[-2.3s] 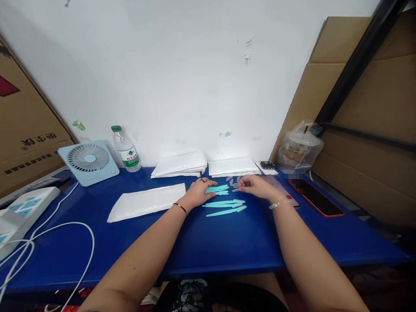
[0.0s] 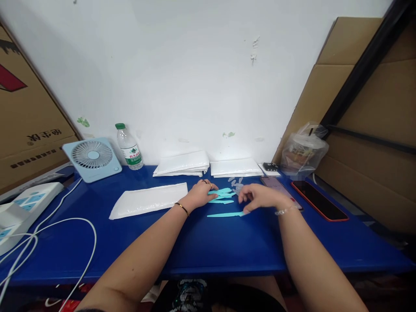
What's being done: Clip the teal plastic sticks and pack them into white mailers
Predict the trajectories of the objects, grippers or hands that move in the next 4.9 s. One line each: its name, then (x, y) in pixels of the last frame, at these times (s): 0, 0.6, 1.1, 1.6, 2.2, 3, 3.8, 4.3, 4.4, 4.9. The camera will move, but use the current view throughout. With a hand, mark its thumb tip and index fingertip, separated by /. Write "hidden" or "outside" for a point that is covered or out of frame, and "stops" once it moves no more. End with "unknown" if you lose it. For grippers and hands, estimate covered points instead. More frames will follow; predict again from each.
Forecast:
left hand: (217, 197)/(218, 190) (217, 183)/(217, 191) (210, 176)/(211, 182) (215, 179)/(215, 186) (215, 193)/(213, 188) (211, 188)/(210, 191) (205, 182)/(206, 184) (211, 189)/(210, 192) stops
right hand: (244, 212)/(241, 203) (240, 181)/(239, 180) (241, 172)/(238, 174) (232, 177)/(230, 178) (241, 194)/(238, 194) (232, 186)/(230, 187) (246, 182)/(243, 182) (242, 189)/(242, 189) (242, 190)/(241, 190) (233, 187)/(230, 188)

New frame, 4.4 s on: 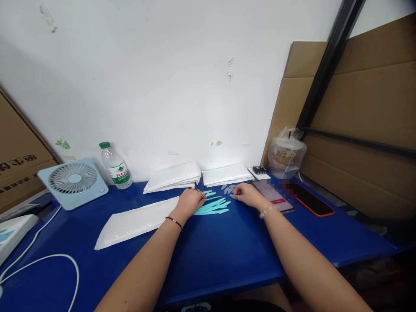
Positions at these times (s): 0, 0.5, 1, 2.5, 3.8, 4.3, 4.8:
left hand: (206, 199)/(204, 204) (204, 198)/(204, 203) (202, 197)/(203, 198) (207, 197)/(206, 188) (210, 199)/(207, 201) (212, 206)/(208, 203) (211, 201)/(208, 202)
right hand: (236, 197)/(235, 197) (227, 196)/(224, 197) (231, 188)/(227, 188) (234, 186)/(229, 186) (225, 189)/(226, 189) (250, 186)/(249, 187) (233, 183)/(235, 182)

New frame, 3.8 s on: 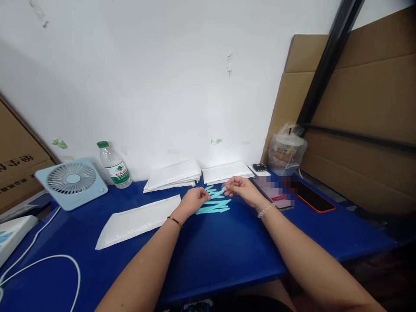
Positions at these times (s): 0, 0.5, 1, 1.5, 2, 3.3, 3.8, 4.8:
right hand: (225, 187)/(227, 186) (250, 183)/(250, 185) (234, 181)/(235, 180) (226, 184)/(227, 185) (240, 188)/(242, 191) (224, 184)/(229, 190) (236, 186)/(233, 185) (226, 185)/(226, 183)

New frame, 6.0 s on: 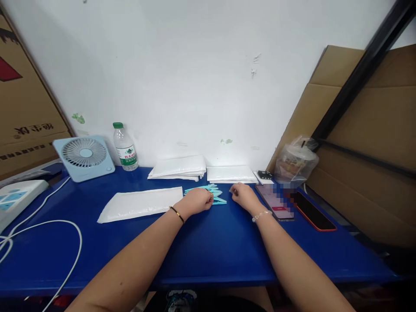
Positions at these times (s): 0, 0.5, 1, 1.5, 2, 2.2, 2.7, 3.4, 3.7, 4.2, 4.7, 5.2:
bunch of teal plastic sticks: (213, 193) (213, 193) (209, 194) (219, 201) (221, 194) (224, 194) (234, 196) (234, 192) (235, 192) (241, 193) (273, 134) (231, 160)
white bubble mailer: (141, 204) (141, 204) (141, 204) (141, 204) (141, 204) (141, 204) (141, 204) (184, 183) (196, 175) (207, 189) (218, 203) (211, 213)
left hand: (208, 204)/(209, 206) (207, 203)/(208, 206) (212, 206)/(204, 185) (210, 206)/(211, 202) (226, 200)/(224, 196) (231, 203)/(232, 198) (232, 231)/(230, 218) (172, 153)/(171, 151) (168, 160)/(161, 160) (218, 212)/(219, 172) (228, 207)/(234, 186) (217, 202)/(231, 188)
right hand: (235, 195)/(231, 194) (230, 202)/(227, 203) (224, 205)/(222, 206) (224, 205)/(217, 196) (230, 183)/(225, 176) (213, 193)/(208, 194) (228, 189)/(229, 198) (220, 188)/(219, 183) (221, 185)/(227, 190) (229, 190)/(241, 197) (275, 104)/(244, 129) (211, 166)/(207, 159)

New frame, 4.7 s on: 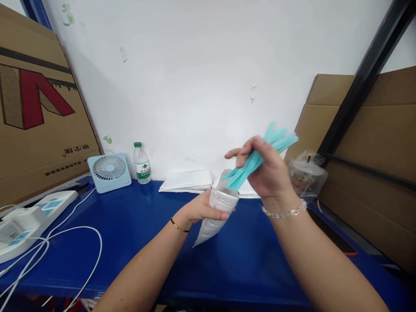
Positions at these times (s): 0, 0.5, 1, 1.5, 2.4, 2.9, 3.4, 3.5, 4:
bunch of teal plastic sticks: (259, 157) (227, 177) hidden hidden hidden hidden (223, 214) (223, 214) (223, 206)
white bubble mailer: (215, 211) (212, 218) (214, 216) (228, 176) (183, 180) (190, 193) (205, 181) (204, 180) (188, 176)
left hand: (229, 218)/(236, 199) (219, 213)/(233, 201) (214, 188)/(219, 188) (217, 190)/(228, 194) (185, 182)/(194, 190) (184, 181)/(186, 182) (217, 183)/(210, 174) (216, 183)/(210, 174) (193, 172)/(189, 166)
right hand: (259, 135)/(239, 152) (213, 181)/(211, 175) (229, 179)/(222, 175) (253, 165)/(249, 166) (203, 177)/(205, 176) (221, 204)/(218, 200) (223, 201)/(221, 198) (220, 202)/(219, 204) (223, 195)/(225, 205)

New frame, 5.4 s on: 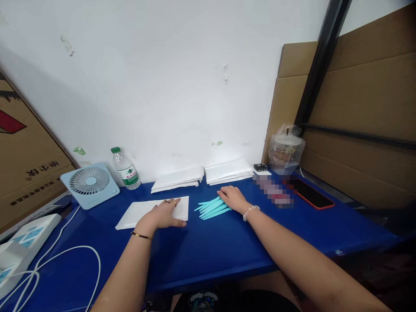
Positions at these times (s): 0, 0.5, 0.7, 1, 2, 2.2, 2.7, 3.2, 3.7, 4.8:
left hand: (184, 225)/(183, 205) (215, 192)/(212, 195) (212, 188)/(211, 192) (209, 190)/(208, 195) (209, 198)/(209, 200) (211, 199)/(209, 195) (210, 196)/(209, 195) (218, 204)/(215, 203) (211, 196)/(210, 201) (213, 198)/(210, 191)
right hand: (219, 192)/(223, 199) (221, 181)/(222, 188) (220, 180)/(220, 182) (224, 182)/(224, 185) (226, 191)/(229, 192) (228, 191)/(231, 192) (252, 168)/(253, 175) (230, 201)/(230, 199) (228, 194)/(231, 194) (230, 195)/(231, 193)

